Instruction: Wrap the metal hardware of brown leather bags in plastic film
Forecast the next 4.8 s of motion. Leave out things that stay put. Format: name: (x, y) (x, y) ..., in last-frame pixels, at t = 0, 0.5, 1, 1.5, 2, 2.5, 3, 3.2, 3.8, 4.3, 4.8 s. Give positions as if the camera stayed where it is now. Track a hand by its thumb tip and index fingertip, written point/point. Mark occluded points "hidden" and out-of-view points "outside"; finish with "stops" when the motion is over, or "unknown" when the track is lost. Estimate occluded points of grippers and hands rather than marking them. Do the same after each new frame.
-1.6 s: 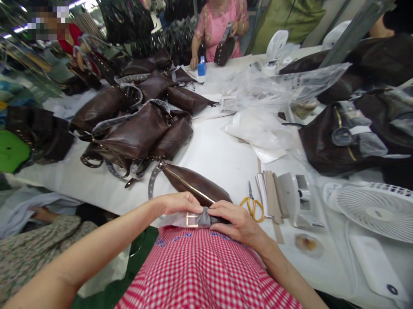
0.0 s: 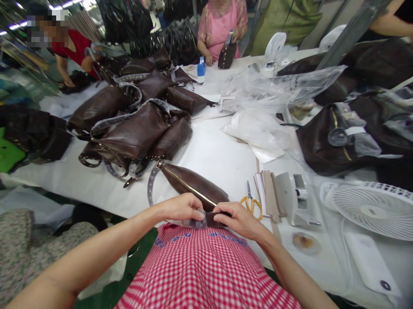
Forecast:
clear plastic film sleeve: (199, 221) (198, 222) (197, 223) (194, 225) (197, 232) (201, 232) (200, 222) (200, 220) (200, 211) (203, 216) (203, 214)
left hand: (203, 221)/(199, 221) (203, 222)/(201, 219) (202, 216)/(206, 216) (202, 224)/(204, 224) (202, 230)/(201, 232) (206, 226)/(207, 233) (207, 236)/(201, 238) (207, 234)/(201, 237) (201, 219)/(200, 206) (199, 216)/(199, 219) (198, 214)/(200, 214)
right hand: (214, 217)/(214, 222) (215, 221)/(205, 215) (214, 221)/(204, 217) (213, 224)/(206, 224) (216, 230)/(208, 234) (218, 228)/(211, 233) (217, 227)/(215, 237) (216, 226)/(215, 236) (215, 208)/(207, 208) (210, 221)/(211, 224) (210, 218)/(207, 219)

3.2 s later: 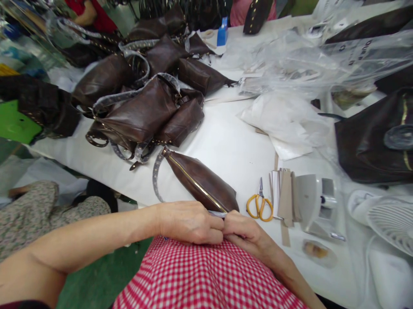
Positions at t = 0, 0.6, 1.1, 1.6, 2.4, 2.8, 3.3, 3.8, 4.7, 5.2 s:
clear plastic film sleeve: (205, 222) (205, 211) (208, 218) (208, 215) (197, 223) (195, 228) (200, 228) (201, 215) (199, 227) (195, 227)
left hand: (212, 240)/(205, 243) (206, 221)/(206, 206) (204, 220)/(204, 220) (203, 217)/(206, 216) (210, 213)/(214, 220) (207, 216)/(207, 222) (208, 213)/(210, 218) (208, 205)/(212, 214) (203, 221)/(204, 229) (204, 224)/(204, 228)
right hand: (223, 232)/(220, 242) (224, 211)/(214, 209) (217, 225)/(217, 228) (217, 220)/(213, 221) (221, 221)/(215, 223) (218, 222)/(214, 226) (217, 222)/(210, 226) (216, 217)/(210, 219) (214, 224)/(211, 228) (214, 223)/(211, 228)

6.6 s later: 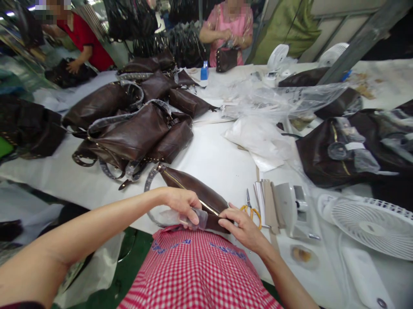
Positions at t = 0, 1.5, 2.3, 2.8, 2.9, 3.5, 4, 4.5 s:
brown leather bag with gold zipper and buckle: (196, 195) (189, 199) (181, 196) (181, 197) (182, 198) (181, 196) (179, 192) (177, 192)
clear plastic film sleeve: (196, 218) (199, 218) (199, 214) (198, 215) (198, 216) (197, 210) (188, 186) (197, 210)
left hand: (199, 229)/(196, 226) (209, 220)/(201, 218) (206, 219)/(195, 219) (211, 216)/(206, 217) (212, 218)/(208, 215) (209, 215)/(203, 213) (210, 220)/(216, 213) (213, 218)/(208, 208)
right hand: (219, 221)/(221, 229) (215, 228)/(220, 208) (212, 223)/(215, 206) (210, 223)/(214, 204) (210, 223)/(214, 204) (209, 221)/(218, 203) (209, 222)/(215, 203) (209, 221)/(214, 204)

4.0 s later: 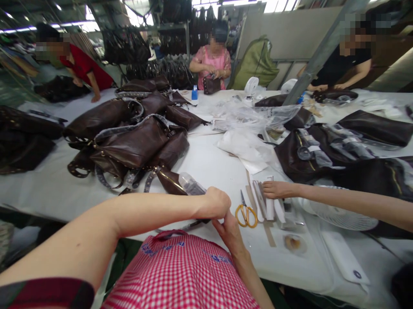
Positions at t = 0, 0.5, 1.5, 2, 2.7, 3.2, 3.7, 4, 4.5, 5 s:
brown leather bag with gold zipper and buckle: (185, 191) (183, 191) (181, 189) (179, 186) (178, 190) (176, 192) (173, 190) (167, 188) (174, 187) (174, 187)
clear plastic film sleeve: (192, 185) (203, 207) (202, 204) (204, 202) (203, 205) (191, 205) (189, 205) (188, 206) (200, 200) (198, 200)
film-covered studded bag strap: (165, 230) (165, 230) (165, 230) (165, 230) (165, 230) (165, 230) (165, 230) (165, 230) (159, 225) (175, 227)
left hand: (216, 212)/(219, 207) (218, 209)/(211, 203) (221, 205)/(212, 211) (207, 204)/(206, 208) (207, 205)/(203, 206) (205, 202)/(201, 202) (182, 204)/(182, 202) (173, 193)/(177, 197) (159, 216)/(160, 218) (178, 230)/(182, 231)
right hand: (213, 216)/(217, 199) (213, 216)/(216, 200) (216, 205)/(222, 192) (223, 208)/(220, 201) (219, 205)/(219, 212) (196, 211)/(203, 187) (191, 208)/(194, 193) (179, 199)/(188, 208) (185, 190)/(192, 196) (185, 188)/(192, 182)

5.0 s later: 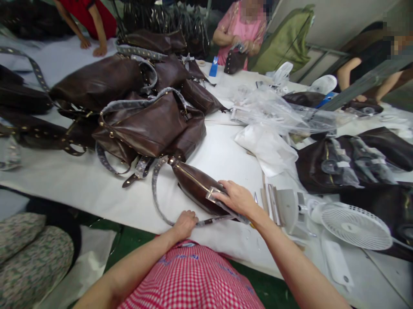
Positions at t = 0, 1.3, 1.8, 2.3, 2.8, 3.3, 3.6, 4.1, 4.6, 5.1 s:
brown leather bag with gold zipper and buckle: (200, 187) (210, 213) stops
clear plastic film sleeve: (227, 206) (234, 216) stops
film-covered studded bag strap: (190, 225) (200, 223) (192, 227) (196, 226) (217, 218) (249, 174) (236, 178) (222, 181) (235, 177) (285, 146)
left hand: (192, 227)/(195, 227) (163, 222)/(153, 222) (172, 226)/(160, 224) (168, 234)/(164, 228) (235, 237)/(221, 234) (276, 183)/(263, 179) (276, 176)/(261, 176) (270, 170)/(257, 171) (296, 154)/(267, 155) (287, 154)/(287, 153)
right hand: (215, 192)/(220, 183) (235, 245)/(244, 250) (221, 259)/(219, 251) (238, 256)/(237, 254) (253, 224)/(246, 198) (268, 152)/(256, 143) (261, 151)/(243, 148) (279, 182)/(268, 172) (285, 157)/(268, 161) (278, 150)/(268, 154)

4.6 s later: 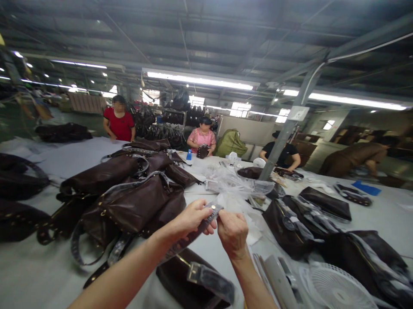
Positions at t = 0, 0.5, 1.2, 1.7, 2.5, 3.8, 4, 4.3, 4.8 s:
film-covered studded bag strap: (197, 229) (219, 206) (211, 224) (210, 226) (202, 239) (184, 236) (187, 232) (184, 230) (176, 225)
left hand: (219, 209)/(212, 212) (221, 211)/(221, 210) (208, 227)/(212, 221) (211, 218)/(207, 225) (210, 229)/(213, 219) (205, 225)/(200, 228) (207, 220)/(204, 224) (203, 216)/(201, 217) (196, 208)/(195, 214)
right hand: (221, 213)/(217, 217) (220, 209)/(217, 213) (210, 224)/(213, 221) (216, 227)/(215, 218) (219, 222)/(225, 224) (211, 224)/(205, 212) (212, 219)/(209, 209) (204, 212)/(201, 210) (200, 208)/(199, 203)

